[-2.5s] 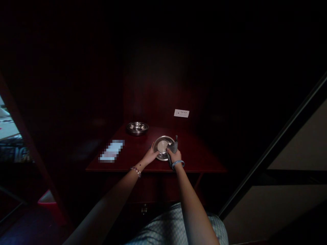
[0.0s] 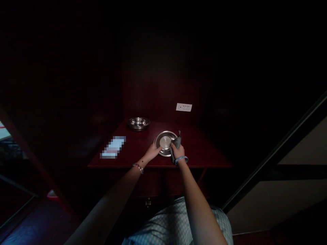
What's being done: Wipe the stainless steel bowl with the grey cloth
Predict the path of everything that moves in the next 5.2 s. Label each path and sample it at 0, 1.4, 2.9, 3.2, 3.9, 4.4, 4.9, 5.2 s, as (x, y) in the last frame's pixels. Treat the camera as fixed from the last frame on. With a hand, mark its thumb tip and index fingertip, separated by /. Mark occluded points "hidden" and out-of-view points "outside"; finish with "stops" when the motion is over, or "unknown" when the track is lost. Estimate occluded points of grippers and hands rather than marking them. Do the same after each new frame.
left hand: (163, 146)/(161, 136) (126, 142)/(116, 136) (126, 142)/(115, 133) (126, 142)/(116, 133) (152, 138)/(151, 135) (164, 145)/(164, 141) (160, 146)/(162, 141) (161, 147)/(163, 142)

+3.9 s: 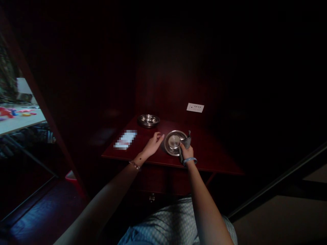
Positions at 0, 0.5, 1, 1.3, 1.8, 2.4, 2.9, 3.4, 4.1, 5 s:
left hand: (162, 137)/(161, 133) (173, 145)/(173, 141) (169, 146)/(171, 141) (169, 146)/(172, 142) (170, 146)/(172, 140) (170, 141)/(168, 137) (176, 147)/(172, 138) (171, 146)/(171, 138) (170, 146)/(172, 139) (174, 148)/(170, 137)

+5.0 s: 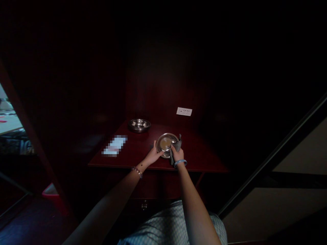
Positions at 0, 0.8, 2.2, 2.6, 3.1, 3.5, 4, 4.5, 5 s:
left hand: (165, 151)/(160, 140) (162, 146)/(162, 139) (158, 144)/(158, 139) (157, 144)/(157, 139) (157, 142)/(158, 139) (156, 140)/(157, 136) (160, 142)/(160, 138) (164, 147)/(161, 140) (161, 149)/(162, 142)
right hand: (171, 145)/(172, 145) (171, 145)/(171, 146) (171, 144)/(172, 145) (177, 142)/(178, 140) (169, 145)/(170, 144) (167, 147)/(167, 147) (168, 147)/(169, 147) (171, 145)/(171, 146) (173, 145)/(174, 143)

